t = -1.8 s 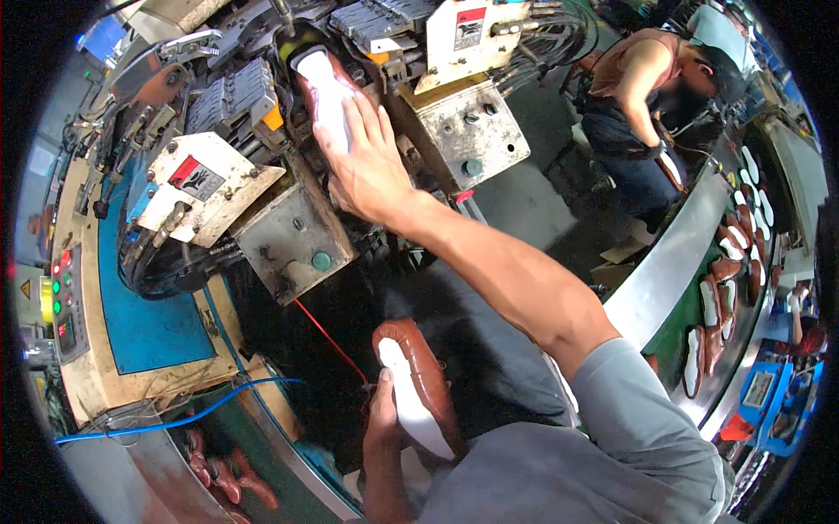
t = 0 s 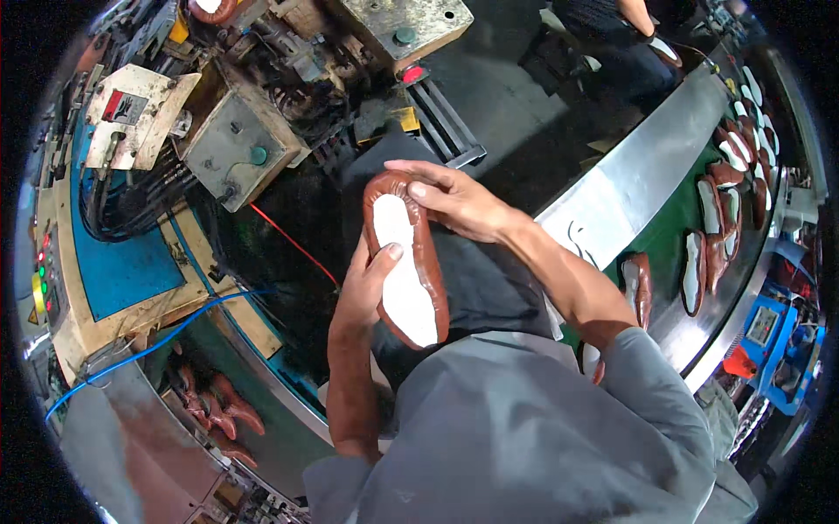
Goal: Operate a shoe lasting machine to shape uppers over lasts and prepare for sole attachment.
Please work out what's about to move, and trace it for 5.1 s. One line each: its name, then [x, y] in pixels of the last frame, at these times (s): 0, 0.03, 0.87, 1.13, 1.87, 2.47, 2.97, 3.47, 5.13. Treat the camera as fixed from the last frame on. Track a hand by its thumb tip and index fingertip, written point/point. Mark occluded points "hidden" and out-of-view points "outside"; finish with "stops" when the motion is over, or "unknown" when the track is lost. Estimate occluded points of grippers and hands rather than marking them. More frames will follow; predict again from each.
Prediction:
brown leather shoe with white insole: [405, 259] [406, 261] [423, 254] [405, 243] [415, 241] [407, 238] [301, 342] [279, 449] [279, 449]
brown leather shoe with white insole: [212, 8] [212, 8] [212, 8] [212, 8] [212, 8] [212, 8] [212, 8] [212, 8] [394, 233]
metal lasting pliers: [578, 241] [578, 241] [578, 241] [579, 246] [398, 172] [390, 185] [411, 167] [387, 199] [401, 128]
left hand: [395, 245]/[389, 214] [394, 247]/[388, 215] [410, 269]/[395, 231] [403, 261]/[380, 226] [407, 250]/[383, 226] [400, 253]/[381, 225] [301, 347]/[282, 335] [267, 382]/[256, 375] [411, 237]/[366, 210]
right hand: [409, 187]/[388, 168] [415, 183]/[388, 169] [468, 178]/[466, 154] [577, 262]/[598, 242] [436, 178]/[437, 165] [429, 187]/[426, 169] [454, 190]/[452, 175] [416, 220]/[418, 203] [415, 159]/[423, 142]

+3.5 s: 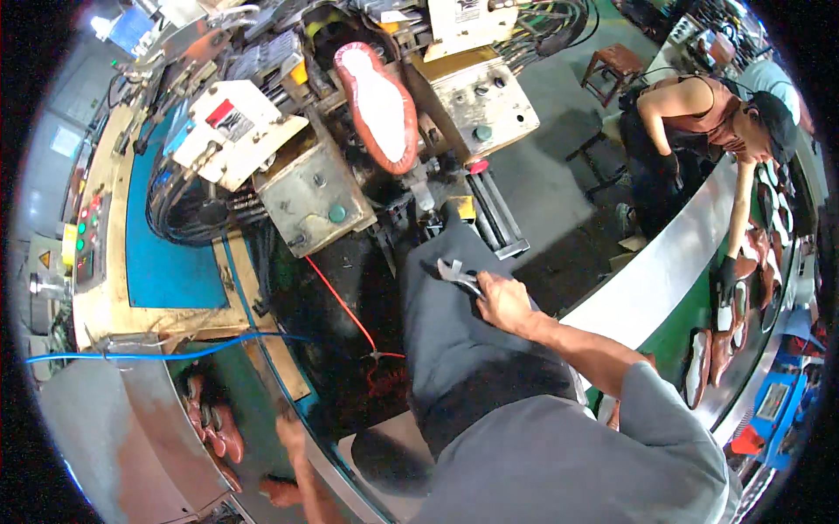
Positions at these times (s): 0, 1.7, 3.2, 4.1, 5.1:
brown leather shoe with white insole: [378, 107] [465, 310] [457, 315] [461, 313] [475, 297]
metal lasting pliers: [461, 279] [492, 222] [453, 220] [472, 221] [601, 331]
left hand: [291, 418]/[280, 409] [473, 315]/[436, 285] [456, 315]/[433, 292] [462, 311]/[430, 289] [489, 350]/[454, 299]
right hand: [476, 301]/[481, 287] [490, 249]/[499, 236] [480, 243]/[481, 227] [482, 251]/[486, 237] [508, 279]/[490, 234]

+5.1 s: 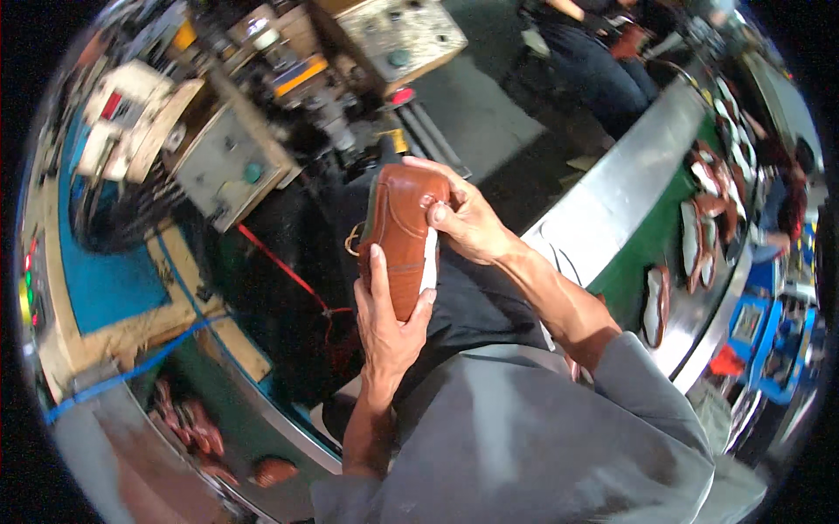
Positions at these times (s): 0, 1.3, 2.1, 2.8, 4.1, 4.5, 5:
brown leather shoe with white insole: [404, 238] [269, 471] stops
brown leather shoe with white insole: hidden hidden [561, 372] [579, 361] [452, 276] [457, 277] [460, 266]
left hand: [427, 297]/[372, 246] [261, 406]/[254, 401] [342, 163]/[343, 153] [359, 160]/[362, 147] [410, 200]/[409, 187] [418, 200]/[415, 184] [416, 202]/[423, 184]
right hand: [429, 212]/[404, 163] [404, 190]/[404, 179] [585, 252]/[596, 235] [538, 382]/[570, 376] [440, 214]/[439, 183] [441, 205]/[441, 185] [452, 210]/[446, 186]

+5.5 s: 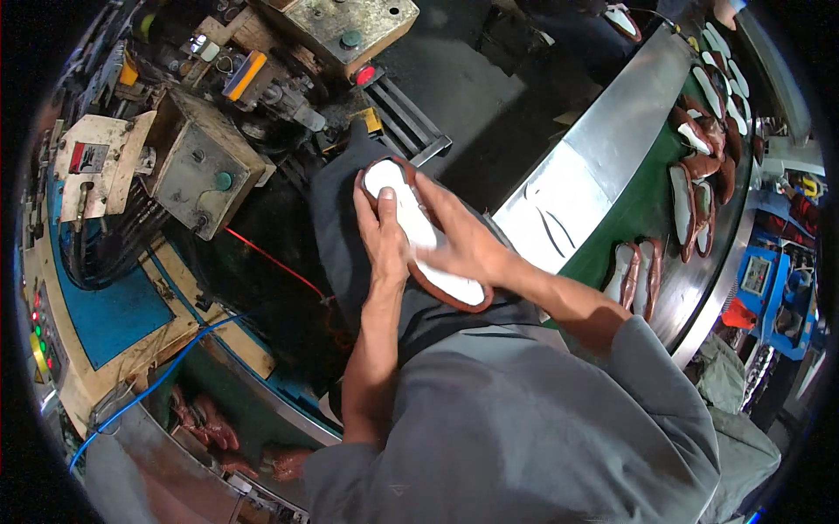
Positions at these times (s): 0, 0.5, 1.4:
brown leather shoe with white insole: [422, 236] [406, 220] [379, 216]
left hand: [385, 189]/[371, 171] [350, 169]/[350, 156] [345, 179]/[345, 176]
right hand: [418, 244]/[418, 187] [461, 277]/[414, 260] [460, 268]/[409, 250]

